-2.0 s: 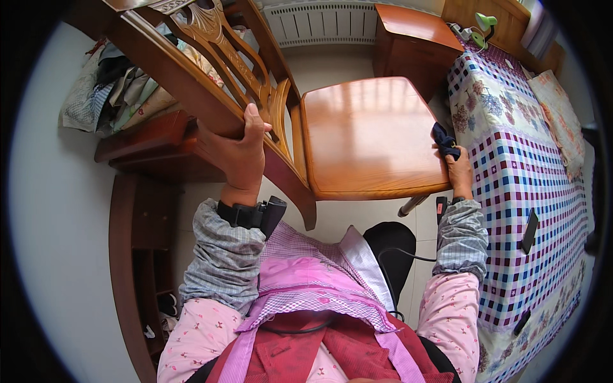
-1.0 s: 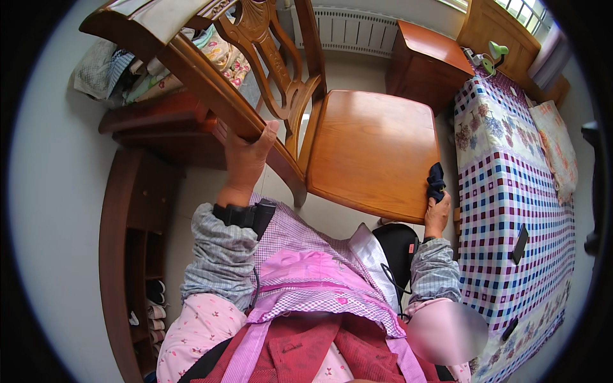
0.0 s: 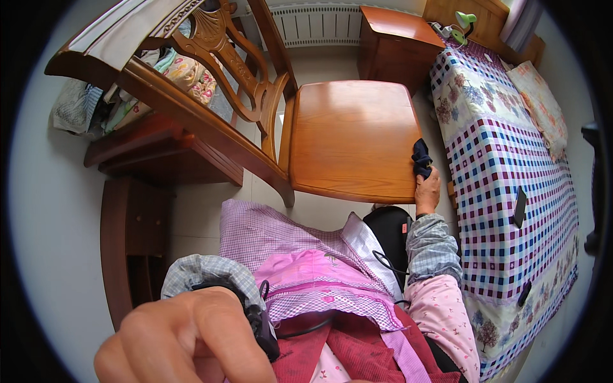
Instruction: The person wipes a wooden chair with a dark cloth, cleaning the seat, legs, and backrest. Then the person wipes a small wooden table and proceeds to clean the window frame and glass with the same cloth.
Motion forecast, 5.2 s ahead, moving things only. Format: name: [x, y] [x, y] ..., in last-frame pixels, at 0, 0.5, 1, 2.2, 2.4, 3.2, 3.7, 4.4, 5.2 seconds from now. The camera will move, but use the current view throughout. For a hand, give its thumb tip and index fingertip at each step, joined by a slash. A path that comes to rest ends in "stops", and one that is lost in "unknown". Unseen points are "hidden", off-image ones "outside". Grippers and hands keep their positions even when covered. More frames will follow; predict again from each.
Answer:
carved wooden chair: [295, 134] [295, 134] [295, 134] [290, 123] [285, 122] [278, 97] [274, 101] [273, 130] [272, 121]
dark cloth with yellow marks: [421, 158] [421, 158] [409, 158] [324, 173] [379, 148] [394, 92] [299, 96] [383, 150] [322, 137]

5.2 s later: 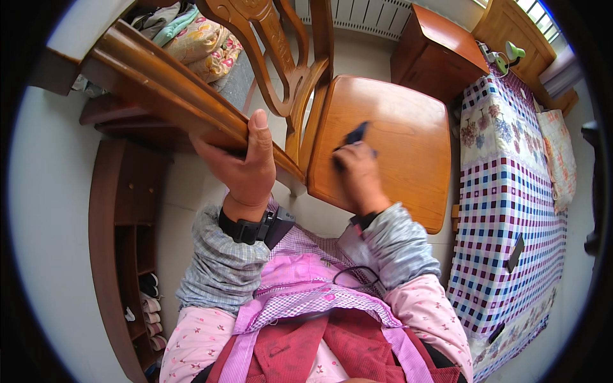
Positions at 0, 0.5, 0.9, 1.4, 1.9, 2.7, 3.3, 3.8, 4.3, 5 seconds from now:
carved wooden chair: [318, 130] [320, 122] [322, 123] [322, 130] [323, 126] [319, 129] [318, 137] [322, 126] [319, 128] [289, 124]
dark cloth with yellow marks: [352, 144] [419, 114] [345, 104] [364, 207] [430, 152] [347, 96] [433, 193] [446, 189] [447, 193] [432, 184]
left hand: [261, 116]/[214, 107] [249, 125]/[217, 113] [243, 125]/[207, 115] [252, 109]/[207, 98] [237, 119]/[208, 109] [252, 125]/[210, 117] [275, 104]/[230, 98] [277, 104]/[239, 91] [259, 98]/[253, 101] [190, 107]/[186, 113]
right hand: [346, 165]/[340, 154] [419, 126]/[419, 114] [350, 114]/[343, 106] [379, 215]/[377, 201] [425, 168]/[427, 148] [347, 112]/[339, 100] [428, 206]/[432, 191] [440, 193]/[451, 187] [441, 193]/[449, 191] [424, 185]/[433, 181]

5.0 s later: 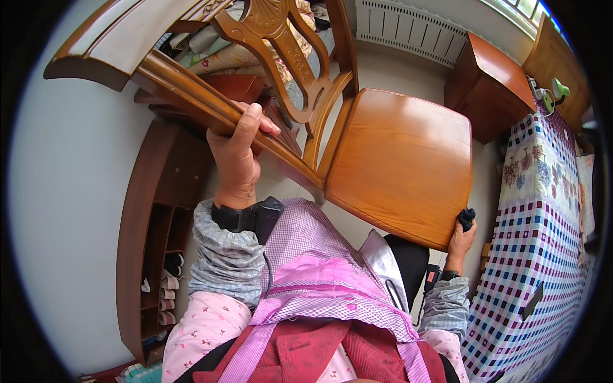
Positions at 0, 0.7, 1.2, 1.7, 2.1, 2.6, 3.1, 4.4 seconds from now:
carved wooden chair: [341, 139] [328, 131] stops
dark cloth with yellow marks: [466, 218] [450, 205] [403, 201] [413, 184] [375, 103] [469, 245] [447, 375] [543, 87]
left hand: [256, 108]/[251, 113] [240, 91]/[241, 95] [252, 118]/[240, 112] [366, 185]/[366, 161] [366, 202]/[371, 178] [355, 207]/[361, 183] [368, 210]/[355, 211] [526, 93]/[517, 95]
right hand: [459, 218]/[469, 216] [442, 210]/[456, 202] [381, 226]/[383, 210] [427, 196]/[419, 177] [390, 109]/[383, 97] [474, 250]/[474, 246] [445, 379]/[445, 374] [548, 85]/[543, 84]

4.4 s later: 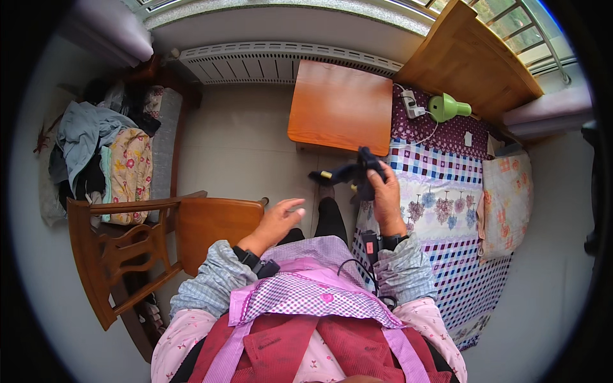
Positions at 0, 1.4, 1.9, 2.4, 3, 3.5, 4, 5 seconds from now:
dark cloth with yellow marks: [359, 173] [363, 97] [339, 76] [347, 83] [374, 139] [296, 99] [346, 173] [270, 108]
left hand: [301, 213]/[302, 202] [303, 117]/[286, 104] [306, 118]/[289, 104] [301, 116]/[285, 106] [305, 115]/[286, 102] [247, 160]/[250, 170] [274, 186]/[274, 189] [255, 102]/[277, 103]
right hand: [369, 171]/[369, 161] [362, 114]/[363, 98] [337, 86]/[339, 71] [352, 92]/[348, 80] [371, 157]/[375, 136] [306, 106]/[296, 96] [352, 182]/[344, 178] [276, 108]/[268, 88]

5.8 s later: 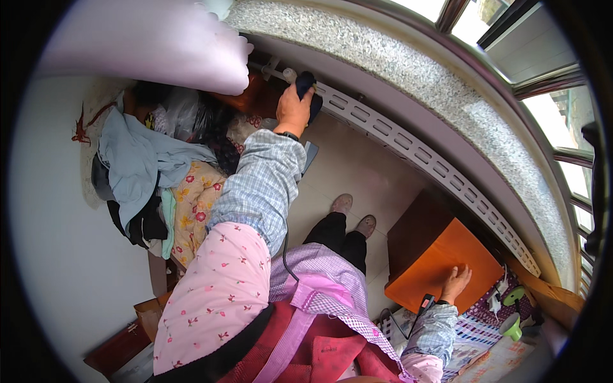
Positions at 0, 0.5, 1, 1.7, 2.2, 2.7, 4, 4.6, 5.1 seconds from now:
dark cloth with yellow marks: [307, 94] [356, 104] [346, 96] [415, 213] [475, 188] [406, 137] [460, 218] [409, 270] [362, 284]
left hand: [311, 90]/[300, 86] [359, 114]/[359, 98] [340, 104]/[344, 86] [410, 213]/[414, 203] [417, 94]/[426, 81] [398, 149]/[411, 129] [411, 165]/[429, 140] [397, 277]/[422, 260] [304, 259]/[357, 240]
right hand: [456, 268]/[467, 265] [454, 272]/[468, 271] [455, 273]/[469, 271] [437, 246]/[453, 236] [476, 198]/[483, 190] [398, 153]/[397, 142] [457, 236]/[465, 223] [404, 319]/[432, 278] [415, 315]/[435, 301]

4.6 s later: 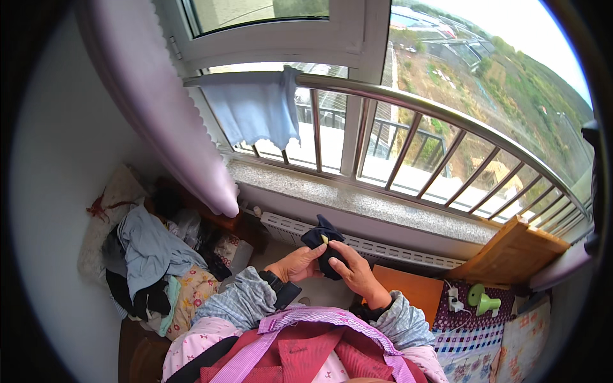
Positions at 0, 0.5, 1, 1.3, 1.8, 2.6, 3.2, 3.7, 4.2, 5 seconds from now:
dark cloth with yellow marks: [325, 243] [307, 239] [274, 210] [262, 195] [255, 190] [207, 81] [349, 86] [224, 75] [193, 79] [339, 82]
light blue cloth: [253, 107] [253, 107] [253, 107] [253, 107] [308, 108] [430, 140] [432, 144] [417, 135] [435, 146] [429, 140]
left hand: [321, 245]/[334, 248] [289, 227]/[302, 232] [299, 232]/[307, 219] [283, 196]/[288, 176] [265, 186]/[271, 177] [209, 75]/[207, 71] [372, 91]/[367, 83] [231, 76]/[224, 70] [194, 74]/[190, 79] [352, 97]/[349, 79]
right hand: [333, 261]/[335, 243] [331, 248]/[330, 235] [278, 218]/[273, 202] [265, 94]/[259, 72] [356, 90]/[348, 74] [448, 98]/[444, 98] [455, 104]/[451, 104] [442, 100]/[436, 96] [460, 105]/[455, 106] [445, 99]/[441, 100]

